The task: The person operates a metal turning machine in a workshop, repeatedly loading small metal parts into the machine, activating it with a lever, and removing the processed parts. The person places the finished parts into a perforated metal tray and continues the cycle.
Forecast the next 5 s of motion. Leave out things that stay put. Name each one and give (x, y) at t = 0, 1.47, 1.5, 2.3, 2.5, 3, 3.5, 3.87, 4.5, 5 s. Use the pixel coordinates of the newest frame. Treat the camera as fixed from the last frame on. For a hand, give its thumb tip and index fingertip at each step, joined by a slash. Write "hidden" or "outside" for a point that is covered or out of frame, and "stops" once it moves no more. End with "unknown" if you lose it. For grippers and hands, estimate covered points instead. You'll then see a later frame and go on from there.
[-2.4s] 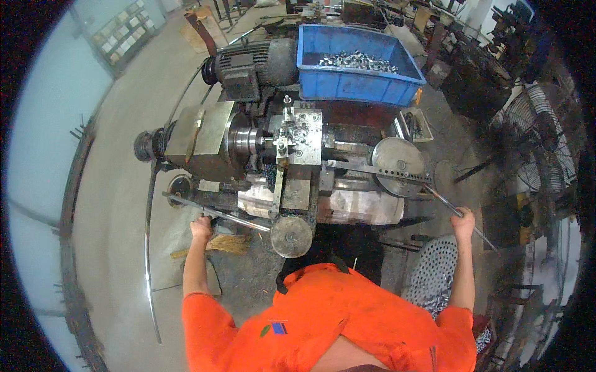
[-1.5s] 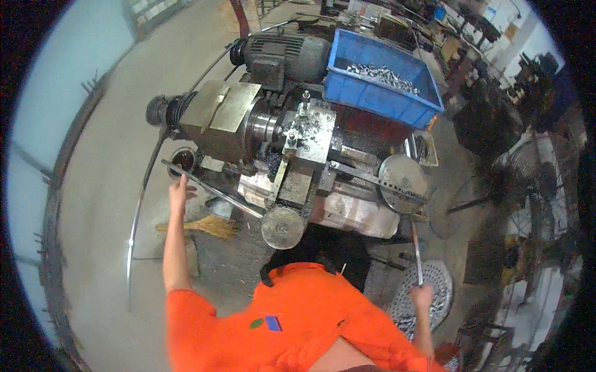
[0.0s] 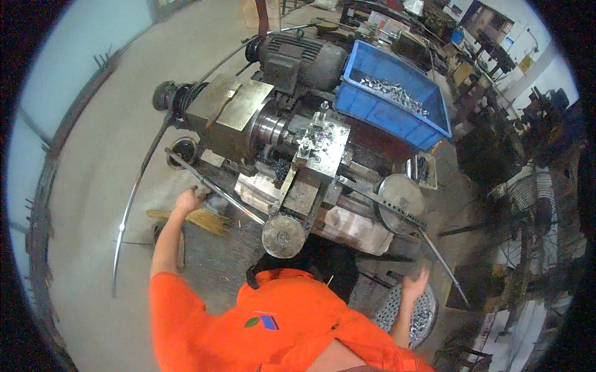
long curved metal lever: (133, 191) (130, 192) (129, 193) (128, 192) (152, 189) (158, 176) (160, 190) stops
small metal part: (291, 138) hidden hidden hidden hidden (303, 147) (324, 207) (313, 207) (331, 189) hidden
left hand: (204, 194)/(196, 190) (133, 215)/(127, 218) (132, 214)/(127, 218) (127, 211)/(122, 215) (151, 224)/(145, 225) (163, 213)/(157, 208) (310, 222)/(319, 200) (298, 219)/(308, 205) (273, 219)/(277, 203) (249, 216)/(248, 199)
right hand: (407, 276)/(425, 266) (291, 145)/(289, 144) (291, 145)/(289, 143) (289, 145)/(291, 141) (289, 143)/(293, 138) (315, 161)/(311, 152) (371, 245)/(328, 230) (354, 254)/(319, 230) (351, 208)/(336, 197) (405, 135)/(402, 121)

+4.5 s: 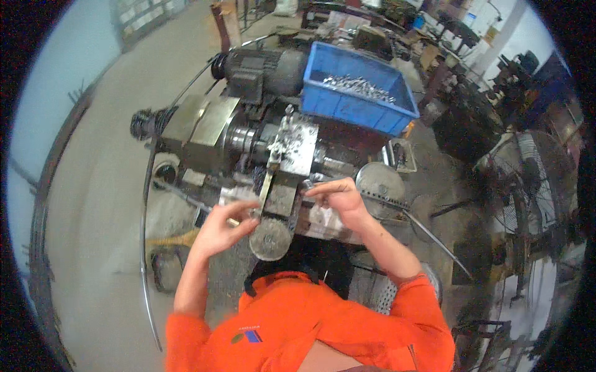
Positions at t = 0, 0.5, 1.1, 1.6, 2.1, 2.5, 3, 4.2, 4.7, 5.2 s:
long curved metal lever: (144, 219) (144, 219) (144, 219) (144, 219) (144, 219) (144, 219) (144, 219) (146, 219) (116, 201) (124, 205)
small metal part: hidden hidden hidden hidden hidden (392, 290) (309, 211) hidden hidden (259, 145)
left hand: (254, 222)/(256, 207) (233, 224)/(230, 208) (223, 192)/(217, 189) (221, 191)/(216, 186) (221, 190)/(217, 187) (241, 191)/(240, 186) (305, 209)/(310, 226) (148, 251)/(142, 253) (106, 229)/(104, 224) (197, 221)/(192, 217)
right hand: (327, 200)/(310, 191) (370, 123)/(365, 110) (404, 314)/(405, 312) (394, 331)/(395, 330) (384, 329)/(387, 324) (387, 301)/(389, 292) (320, 246)/(309, 225) (259, 144)/(265, 142) (260, 143)/(264, 141) (385, 213)/(384, 206)

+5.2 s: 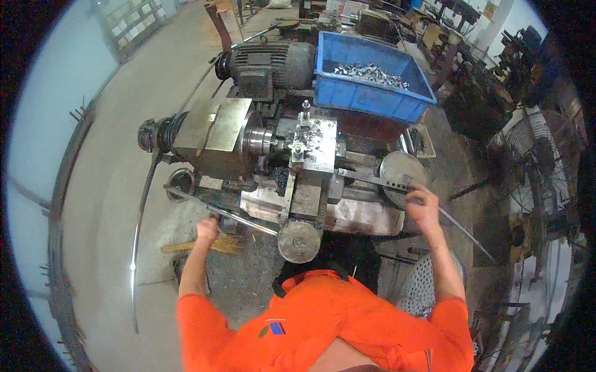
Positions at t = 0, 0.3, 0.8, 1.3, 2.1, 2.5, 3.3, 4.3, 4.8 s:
steel feed lever on large disc: (461, 228) (457, 224) (422, 252) (412, 251) (463, 231) stops
left hand: (220, 224)/(215, 219) (212, 217)/(211, 214) (204, 193)/(203, 195) (204, 192)/(205, 200) (212, 216)/(206, 216) (235, 222)/(226, 222) (133, 225)/(129, 223) (167, 222)/(167, 220) (155, 217)/(157, 215)
right hand: (412, 206)/(411, 199) (456, 227)/(459, 221) (420, 276)/(421, 274) (405, 281)/(404, 277) (418, 248)/(430, 232) (411, 252)/(413, 243) (283, 152)/(283, 144) (395, 159)/(392, 138) (451, 296)/(452, 295)

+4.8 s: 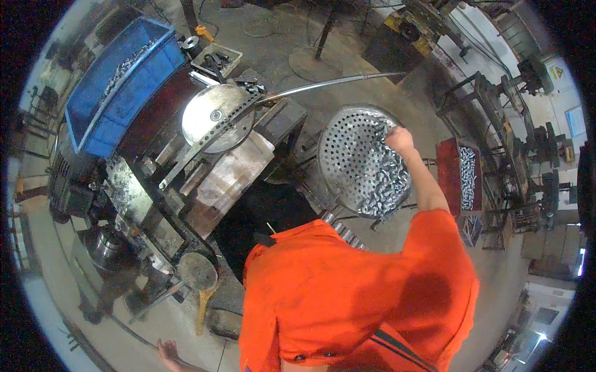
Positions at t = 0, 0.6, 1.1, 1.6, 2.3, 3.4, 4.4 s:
long curved metal lever: (140, 338) (143, 340) (144, 339) (143, 343) (163, 356) (148, 361) (148, 361)
steel feed lever on large disc: (331, 82) (331, 82) (331, 82) (331, 82) (331, 82) (331, 82) (318, 133)
small metal part: hidden hidden hidden (285, 109) hidden (120, 224) (120, 224)
left hand: (158, 342)/(159, 339) (162, 342)/(166, 342) (161, 337)/(164, 334) (163, 340)/(165, 337) (198, 353)/(196, 358) (174, 322)/(169, 323) (142, 302)/(151, 300)
right hand: (390, 137)/(391, 134) (366, 120)/(370, 120) (370, 114)/(375, 113) (295, 113)/(289, 117) (125, 223)/(123, 217) (149, 192)/(142, 188) (342, 147)/(345, 142)

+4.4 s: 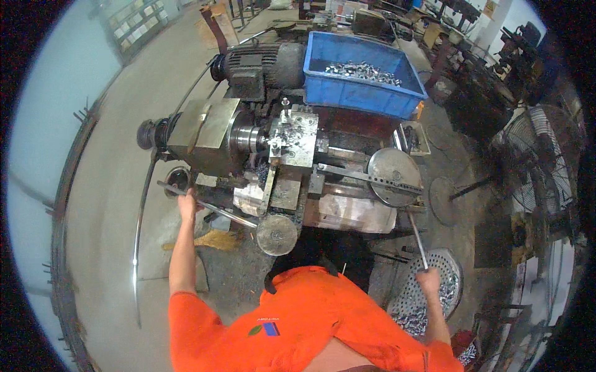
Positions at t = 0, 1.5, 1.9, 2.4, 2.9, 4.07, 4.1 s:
long curved metal lever: (141, 212) (141, 212) (141, 212) (141, 212) (144, 211) (162, 209) (162, 209)
steel feed lever on large disc: (420, 249) (457, 230) stops
left hand: (191, 187)/(195, 195) (206, 211)/(198, 211) (229, 220)/(221, 222) (199, 226)/(196, 221) (145, 238)/(142, 247) (157, 222)/(160, 219) (157, 220)/(160, 217)
right hand: (421, 272)/(425, 272) (417, 252)/(431, 236) (400, 250)/(403, 240) (344, 174)/(342, 159) (258, 150)/(260, 142) (424, 280)/(428, 279) (428, 287)/(431, 287)

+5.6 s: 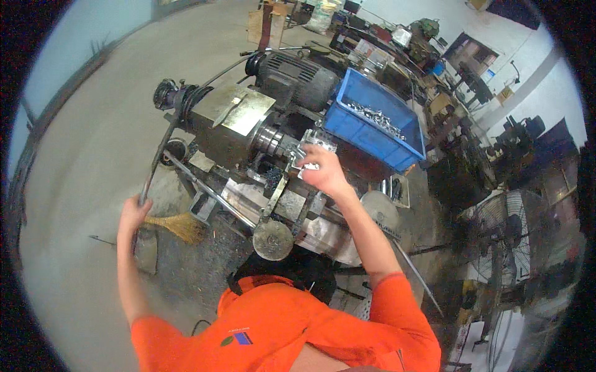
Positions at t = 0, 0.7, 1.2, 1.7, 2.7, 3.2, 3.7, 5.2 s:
long curved metal lever: (152, 172) (147, 185) (116, 167) (127, 169) stops
steel feed lever on large disc: (419, 276) (419, 276) (419, 276) (419, 276) (372, 283) (371, 282) (408, 272) (419, 272)
small metal part: (299, 154) hidden hidden (283, 150) stops
left hand: (150, 206)/(141, 201) (145, 224)/(138, 221) (98, 190)/(95, 188) (197, 216)/(191, 208) (188, 165)/(188, 175) (187, 165)/(186, 177) (190, 168)/(190, 179) (142, 174)/(139, 166)
right hand: (307, 175)/(303, 168) (283, 154)/(284, 153) (285, 152)/(289, 151) (383, 227)/(383, 218) (361, 308)/(362, 307) (356, 308)/(358, 306) (408, 284)/(418, 275) (299, 164)/(299, 151)

